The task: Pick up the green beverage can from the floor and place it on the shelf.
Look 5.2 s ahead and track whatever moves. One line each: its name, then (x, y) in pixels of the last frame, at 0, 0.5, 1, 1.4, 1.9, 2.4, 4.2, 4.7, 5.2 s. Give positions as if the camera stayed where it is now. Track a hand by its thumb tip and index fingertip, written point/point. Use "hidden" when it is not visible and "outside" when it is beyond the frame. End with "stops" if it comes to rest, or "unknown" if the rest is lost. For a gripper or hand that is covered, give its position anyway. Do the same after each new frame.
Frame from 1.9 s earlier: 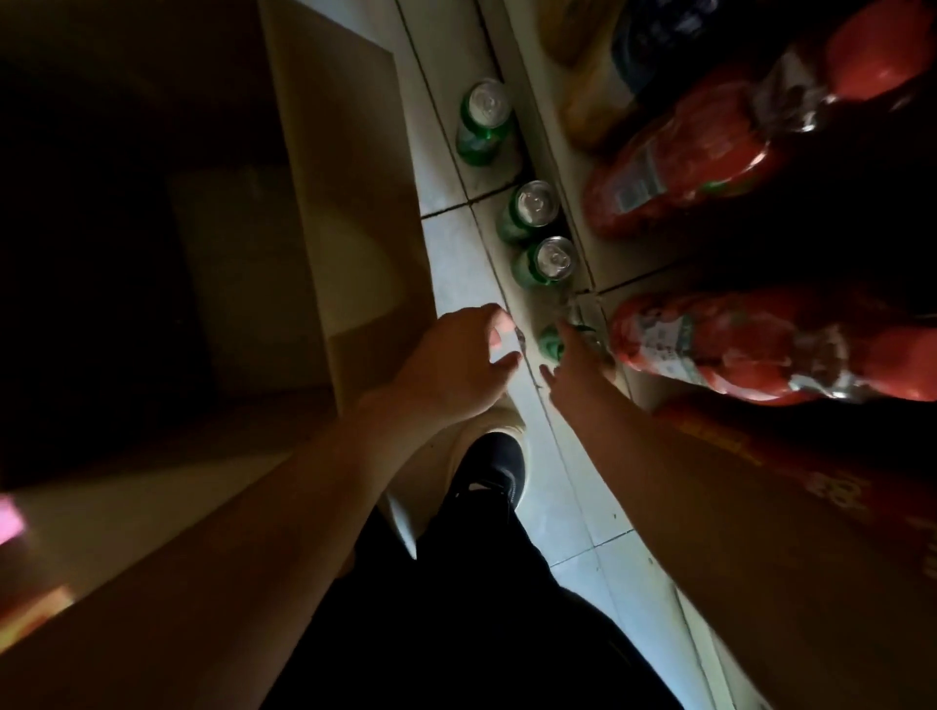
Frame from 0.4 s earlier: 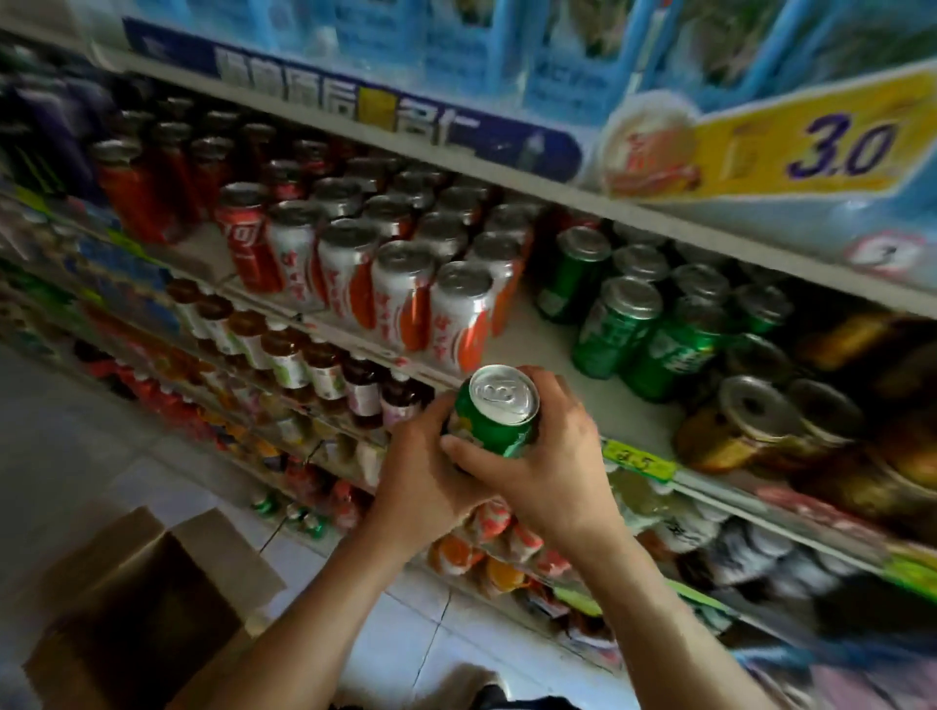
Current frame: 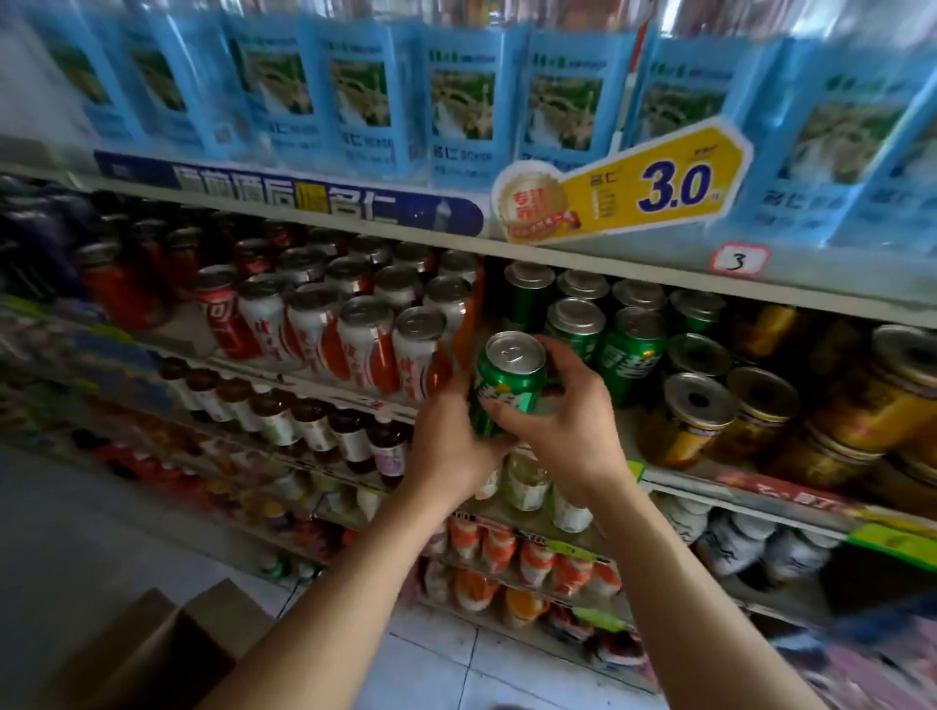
green Sprite can: (509, 381) (507, 365) (508, 361) (512, 353) (508, 335) stops
green Sprite can: hidden hidden hidden hidden hidden hidden (315, 594) (237, 574) (259, 447)
left hand: (531, 428)/(500, 362) (515, 399)/(500, 354) (492, 413)/(483, 372) (473, 395)/(485, 354) (468, 392)/(488, 363) (441, 426)/(447, 416) (269, 611)/(261, 605) (240, 601)/(242, 563) (289, 497)/(270, 431)
right hand: (489, 407)/(524, 339) (484, 378)/(528, 324) (493, 401)/(534, 375) (501, 394)/(538, 372) (491, 409)/(487, 384) (492, 394)/(492, 377) (311, 592)/(321, 589) (238, 595)/(236, 553) (226, 482)/(274, 416)

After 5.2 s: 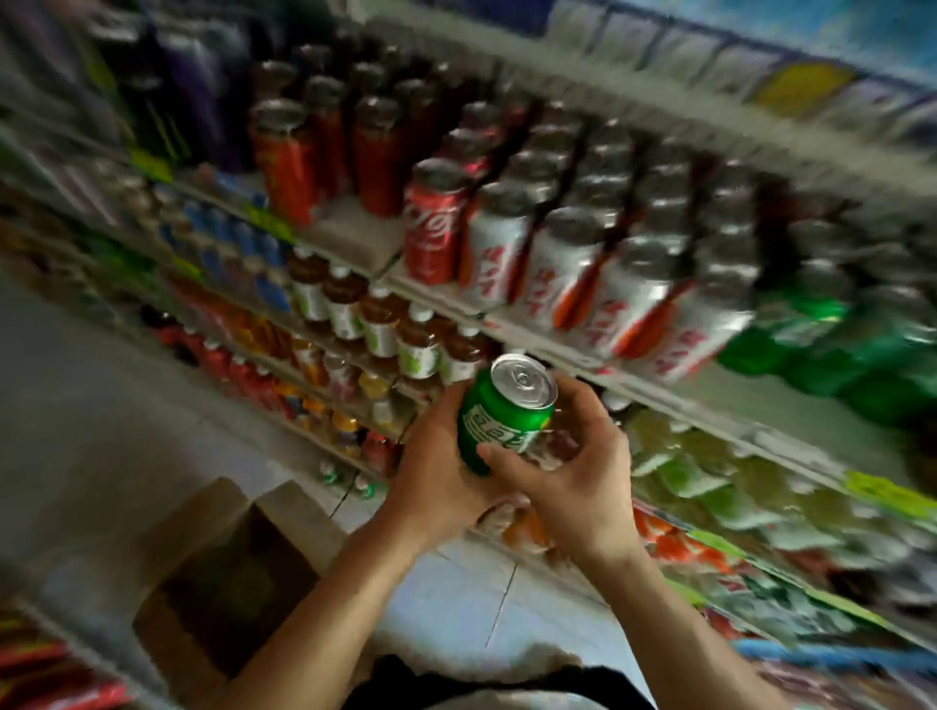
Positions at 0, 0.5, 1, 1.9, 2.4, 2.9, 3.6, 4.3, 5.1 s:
green Sprite can: (505, 411) (899, 428) (923, 406) (919, 418) (927, 416) stops
green Sprite can: (363, 487) (363, 487) (363, 487) (363, 487) (363, 487) (363, 487) (363, 487) (353, 496) (329, 436)
left hand: (524, 471)/(504, 390) (920, 479)/(906, 391) outside (882, 449)/(872, 397) (807, 447)/(793, 401) (394, 561)/(384, 551) (307, 515)/(305, 510) (315, 509)/(311, 500) (350, 477)/(332, 418)
right hand: (479, 450)/(528, 378) (932, 482)/outside outside outside (873, 518)/(882, 497) (463, 544)/(459, 532) (343, 495)/(350, 500) (347, 482)/(354, 488) (303, 433)/(321, 419)

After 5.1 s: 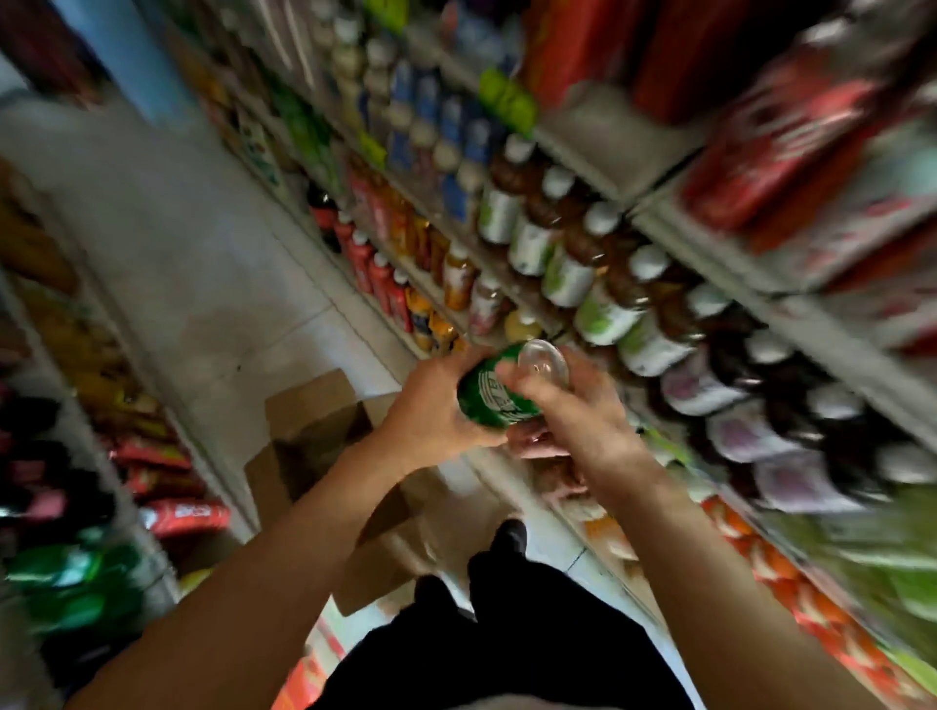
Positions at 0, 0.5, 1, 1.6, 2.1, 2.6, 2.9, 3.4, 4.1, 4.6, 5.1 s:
green Sprite can: (511, 385) outside outside outside outside outside outside outside stops
left hand: (519, 440)/(513, 364) outside outside outside outside outside outside outside (431, 488)/(419, 486) (388, 436)/(385, 430) (394, 403)/(388, 392)
right hand: (495, 375)/(511, 363) outside outside outside outside outside outside outside (485, 497)/(486, 483) (425, 415)/(441, 420) (409, 396)/(431, 380)

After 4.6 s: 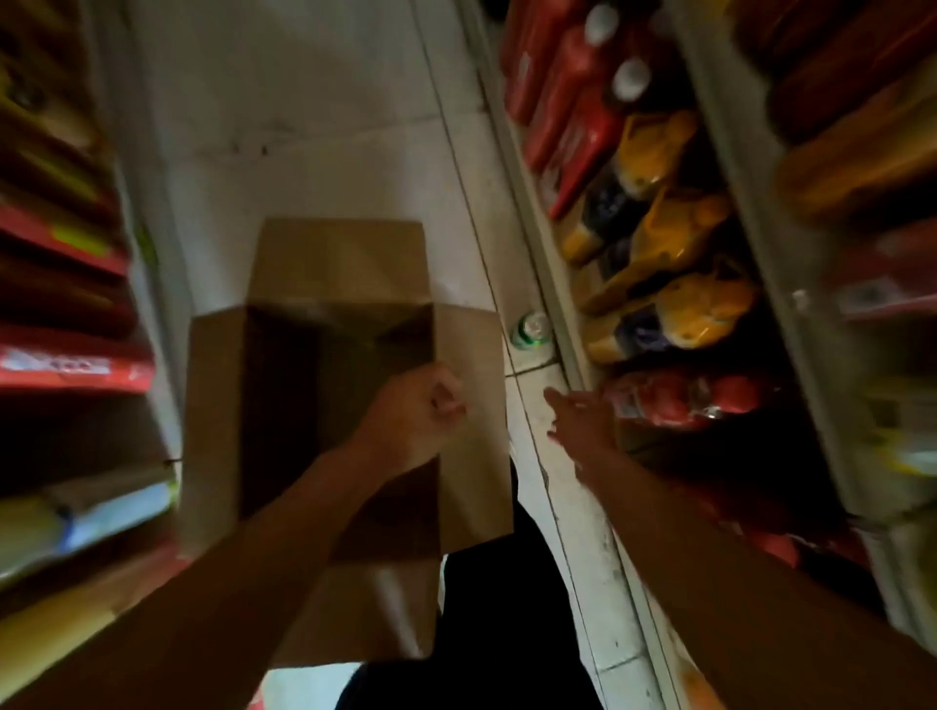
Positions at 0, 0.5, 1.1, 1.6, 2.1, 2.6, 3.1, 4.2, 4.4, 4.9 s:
left hand: (463, 418)/(462, 403) (488, 339)/(486, 312) (505, 379)/(494, 313) unknown
right hand: (536, 391)/(551, 403) (502, 323)/(544, 312) (537, 328)/(555, 324) unknown

